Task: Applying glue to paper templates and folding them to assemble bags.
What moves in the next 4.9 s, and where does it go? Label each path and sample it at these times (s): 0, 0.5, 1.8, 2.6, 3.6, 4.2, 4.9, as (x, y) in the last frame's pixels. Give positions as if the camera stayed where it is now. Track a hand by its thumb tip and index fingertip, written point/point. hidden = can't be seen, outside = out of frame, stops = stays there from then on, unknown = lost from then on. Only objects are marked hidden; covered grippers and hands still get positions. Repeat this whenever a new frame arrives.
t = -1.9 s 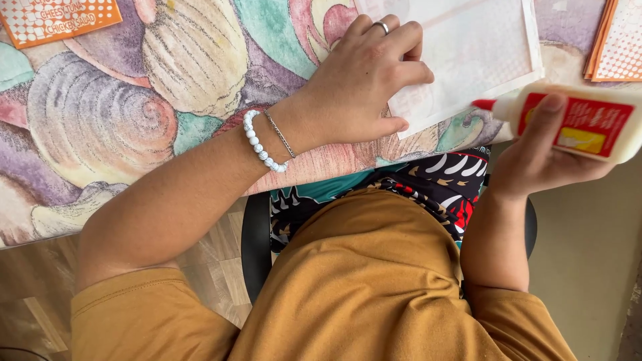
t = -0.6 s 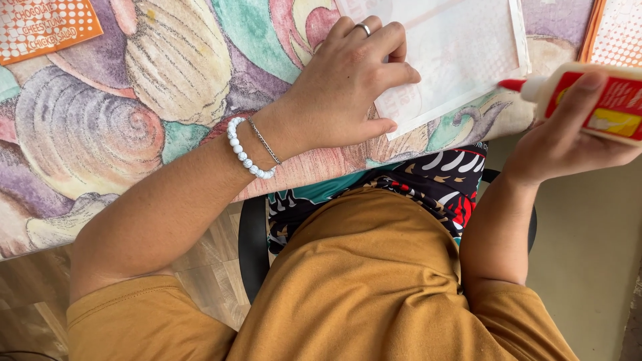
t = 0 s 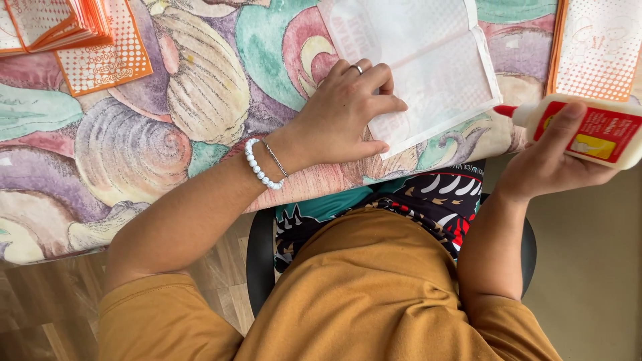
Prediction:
white glue bottle with red cap: (582, 130) outside outside stops
orange and white paper bag template: (416, 65) (416, 58) (530, 94) (544, 122) (557, 131) (553, 135) (536, 141)
left hand: (387, 148)/(400, 110) (388, 143)/(398, 105) (441, 56)/outside (523, 125)/(509, 98) (535, 92)/(523, 80) (545, 81)/(526, 81) (508, 102)/(497, 98)
right hand: (581, 108)/(629, 125) outside outside (580, 105)/outside (627, 100)/outside (610, 100)/outside (601, 94)/outside

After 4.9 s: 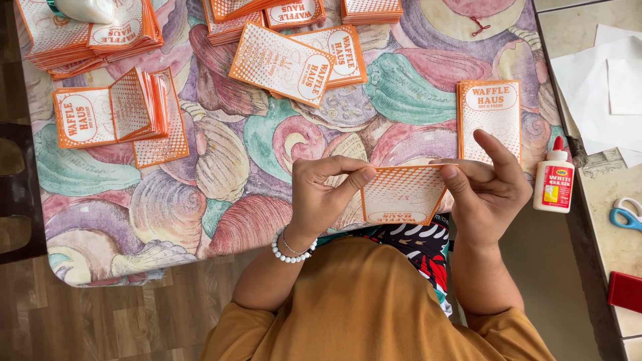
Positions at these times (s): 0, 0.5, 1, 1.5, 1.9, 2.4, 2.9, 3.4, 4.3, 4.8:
orange and white paper bag template: (404, 194) (400, 193) (402, 184) (396, 170) (413, 170) (422, 172) (402, 176) (382, 168) (379, 164) (402, 187)
left hand: (373, 170)/(371, 168) (370, 167)/(368, 167) (400, 169)/(391, 169) (335, 154)/(337, 154) (360, 155)/(359, 152) (362, 157)/(366, 153) (344, 160)/(348, 159) (321, 162)/(309, 138) (357, 192)/(351, 161) (384, 232)/(374, 203)
right hand: (446, 167)/(481, 134) (440, 153)/(477, 125) (420, 158)/(459, 120) (444, 171)/(479, 124) (476, 160)/(512, 127) (495, 153)/(532, 130) (470, 153)/(499, 131) (434, 139)/(450, 119) (406, 151)/(400, 125) (418, 213)/(477, 187)

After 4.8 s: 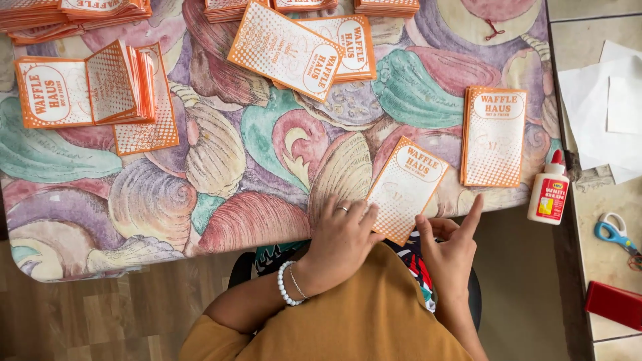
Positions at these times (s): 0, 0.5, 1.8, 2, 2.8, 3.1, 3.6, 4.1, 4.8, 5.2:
orange and white paper bag template: (405, 191) (493, 133) hidden hidden hidden hidden hidden hidden hidden hidden
stack of Waffle Haus paper bags: (495, 136) hidden (520, 115) (524, 113) (524, 112) (527, 113) (523, 112) (516, 127) stops
left hand: (386, 237)/(376, 206) (455, 147)/(438, 118) (474, 126)/(480, 109) (480, 135)/(478, 106) (487, 119)/(491, 107) (501, 95)/(506, 100) (493, 82)/(487, 86) (481, 91)/(473, 96) (487, 92)/(459, 104) (469, 81)/(475, 83)
right hand: (419, 217)/(479, 194) (518, 160)/(606, 130) (492, 143)/(530, 104) (516, 145)/(566, 109) (519, 106)/(536, 95) (529, 113)/(529, 115) (580, 182)/(563, 189) (595, 129)/(572, 130) (596, 128)/(597, 131) (603, 126)/(606, 125)

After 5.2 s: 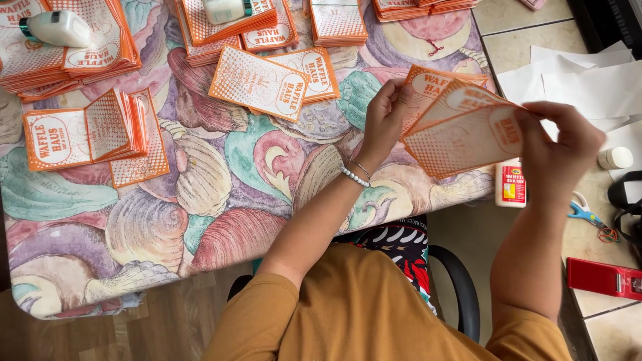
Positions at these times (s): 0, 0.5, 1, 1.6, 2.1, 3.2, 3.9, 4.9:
stack of Waffle Haus paper bags: (457, 122) (470, 110) (463, 114) (430, 46) (428, 46) (426, 41) stops
small bunch of Waffle Haus paper bags: (259, 83) (259, 83) (259, 83) (259, 83) (259, 83) (259, 83) (259, 83) (270, 90)
left hand: (410, 88)/(416, 89) (437, 114)/(434, 109) (429, 129)/(428, 117) (412, 91)/(416, 6) (401, 91)/(418, 5) (263, 166)/(234, 131) (244, 165)/(215, 137) (249, 121)/(274, 50)
right hand: (525, 112)/(527, 110) (460, 129)/(490, 107) (445, 136)/(459, 113) (446, 59)/(453, 43) (447, 61)/(457, 47) outside outside outside

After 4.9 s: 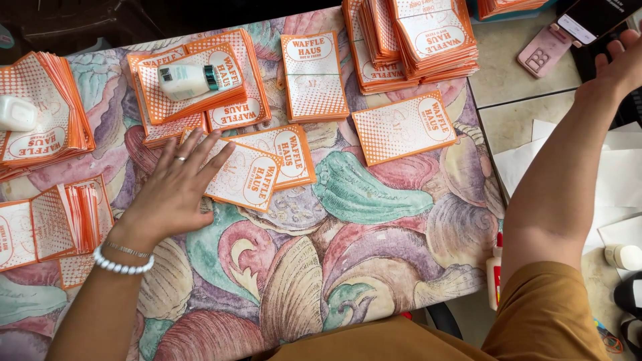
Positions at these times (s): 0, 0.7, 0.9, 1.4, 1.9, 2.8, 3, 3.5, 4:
loose pile of Waffle Haus paper bags: (286, 155) (286, 155) (286, 155) (263, 169) (277, 169) (255, 167) (259, 165) (266, 164) (271, 175)
small bunch of Waffle Haus paper bags: (236, 172) (250, 174) (256, 170) (259, 163) (277, 163) (324, 167) (329, 170) (333, 163) (361, 156)
left hand: (210, 214)/(233, 145) (240, 216)/(258, 140) (246, 213)/(256, 134) (239, 208)/(242, 126) (235, 208)/(231, 126) (236, 206)/(228, 138) (246, 206)/(228, 135) (228, 148)/(227, 143) (226, 156)/(224, 146)
right hand: outside/(641, 22) (386, 136)/(405, 112) (311, 167)/(315, 129) (271, 178)/(245, 138) (263, 160)/(257, 139) (343, 163)/(332, 154) (346, 163)/(338, 154) (351, 159)/(345, 151) (372, 152)/(368, 137)

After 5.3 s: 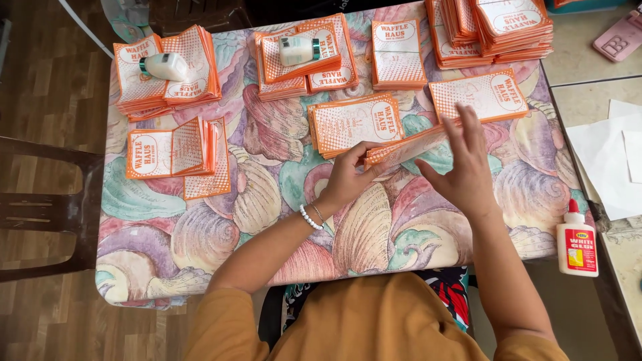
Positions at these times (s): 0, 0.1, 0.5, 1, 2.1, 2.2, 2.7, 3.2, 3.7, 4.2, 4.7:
small bunch of Waffle Haus paper bags: (409, 145) (415, 145) (416, 159) (373, 187) (310, 194) (348, 205) (403, 223) (387, 212) (386, 213) (369, 209) (319, 212)
single Waffle Haus paper bag: hidden hidden hidden hidden (390, 175) (399, 198) (438, 232) (480, 200) (488, 204) stops
single Waffle Haus paper bag: hidden hidden hidden hidden hidden hidden hidden hidden (422, 223) (431, 199) (430, 198)
single Waffle Haus paper bag: hidden hidden hidden hidden hidden hidden hidden hidden hidden (401, 226) (377, 198)
left hand: (387, 166)/(383, 148) (388, 165)/(388, 150) (385, 168)/(382, 161) (345, 193)/(347, 189) (304, 208)/(308, 187) (337, 218)/(344, 201) (392, 235)/(390, 221) (386, 231)/(383, 218) (377, 229)/(371, 219) (366, 221)/(363, 212) (309, 227)/(291, 201)
right hand: (418, 157)/(439, 115) (420, 162)/(481, 112) (438, 154)/(449, 152) (416, 152)/(403, 134) (401, 206)/(397, 205) (407, 234)/(398, 235) (449, 244)/(443, 213) (498, 208)/(512, 190) (423, 221)/(436, 203) (404, 230)/(420, 203) (398, 215)/(407, 198)

